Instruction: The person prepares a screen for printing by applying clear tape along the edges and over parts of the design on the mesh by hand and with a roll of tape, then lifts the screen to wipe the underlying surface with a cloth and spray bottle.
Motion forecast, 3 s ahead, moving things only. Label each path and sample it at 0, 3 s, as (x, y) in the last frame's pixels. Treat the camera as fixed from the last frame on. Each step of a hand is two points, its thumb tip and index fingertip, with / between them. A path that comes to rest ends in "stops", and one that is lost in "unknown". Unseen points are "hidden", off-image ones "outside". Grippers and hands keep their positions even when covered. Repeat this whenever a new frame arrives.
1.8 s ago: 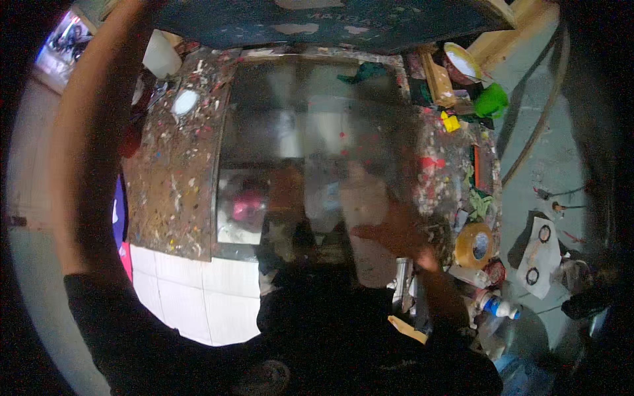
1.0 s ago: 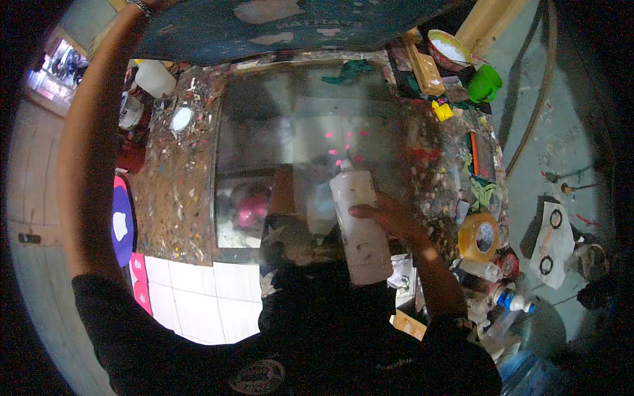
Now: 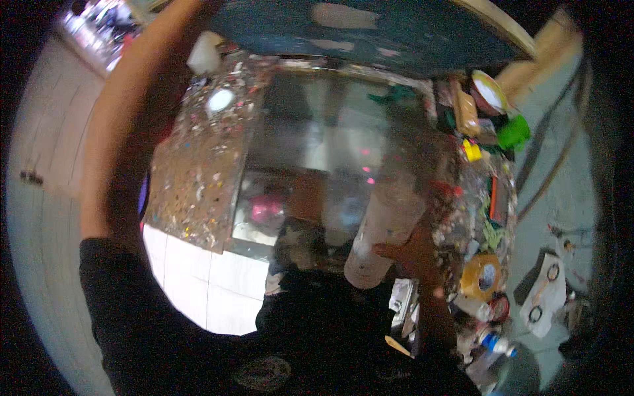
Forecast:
wooden screen printing frame with blue mesh: (362, 30) (370, 19)
translucent plastic bottle: (384, 230) (231, 71)
light green rag: (490, 236) (510, 222)
right hand: (374, 247)/(392, 204) (515, 230)/(519, 225)

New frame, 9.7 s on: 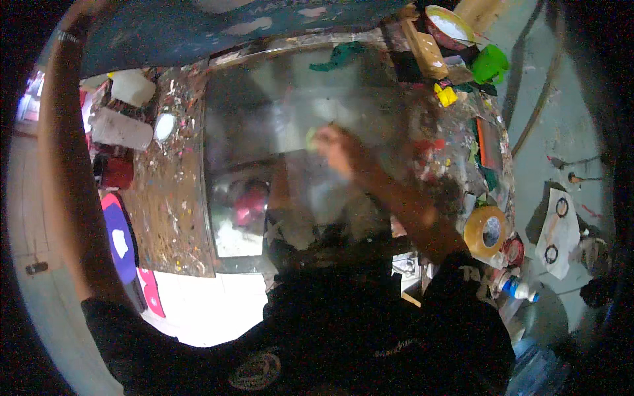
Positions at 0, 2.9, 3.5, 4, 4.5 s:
wooden screen printing frame with blue mesh: (243, 22) (242, 15) outside outside (241, 8)
light green rag: (313, 139) (307, 146) (352, 57) hidden hidden
dark green rag: (339, 56) (339, 56) (339, 56) (340, 84) (368, 135)
right hand: (323, 155)/(318, 144) (330, 153)/(317, 139) (358, 66)/(350, 58) (339, 77)/(334, 69) (365, 156)/(356, 148)

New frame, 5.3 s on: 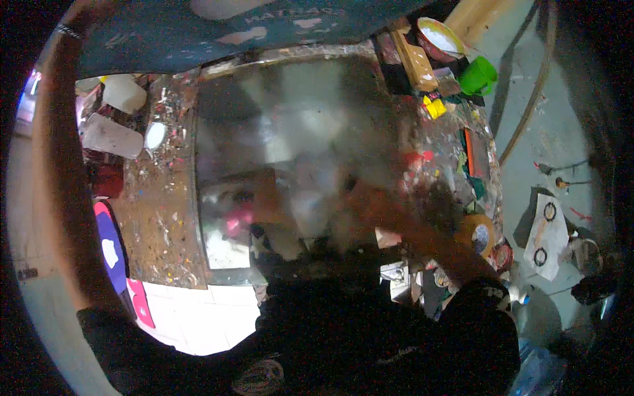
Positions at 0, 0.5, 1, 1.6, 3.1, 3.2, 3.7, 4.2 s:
wooden screen printing frame with blue mesh: (248, 25) (248, 14) (249, 4) (260, 22) (271, 136) stops
dark green rag: (349, 183) (364, 193) (497, 132) hidden hidden hidden hidden hidden
squeegee with orange blade: (474, 152) (474, 152) (474, 152) (473, 157) (446, 158) (391, 147) (328, 160) (331, 200)
right hand: (347, 213)/(340, 206) (355, 212)/(353, 193) (492, 129)/(493, 121) (460, 158)/(476, 137) (451, 171)/(458, 146) (402, 157)/(404, 128) (347, 170)/(342, 145) (348, 221)/(340, 201)

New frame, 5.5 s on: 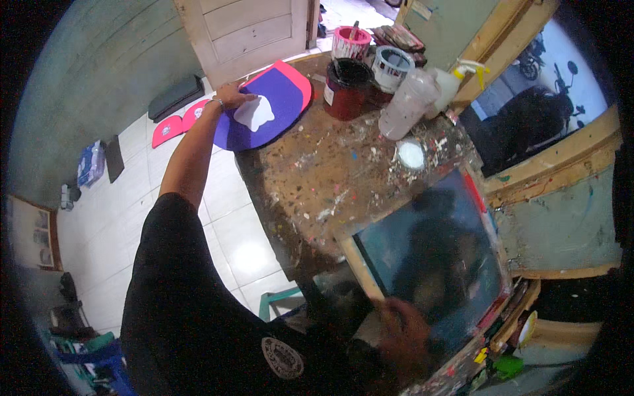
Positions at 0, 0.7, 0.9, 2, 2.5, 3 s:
stack of purple and pink fabric pieces: (263, 109) (256, 112) (252, 111) (259, 112) (217, 134) (292, 155)
left hand: (249, 98)/(238, 79) (250, 97)/(238, 95) (246, 97)/(235, 92) (247, 111)/(252, 102) (223, 127)/(245, 98) (286, 186)/(303, 166)
right hand: (382, 320)/(386, 307) (372, 298)/(375, 289) (370, 298)/(372, 289) (354, 286)/(357, 278) (294, 112)/(290, 129) (316, 153)/(316, 145)

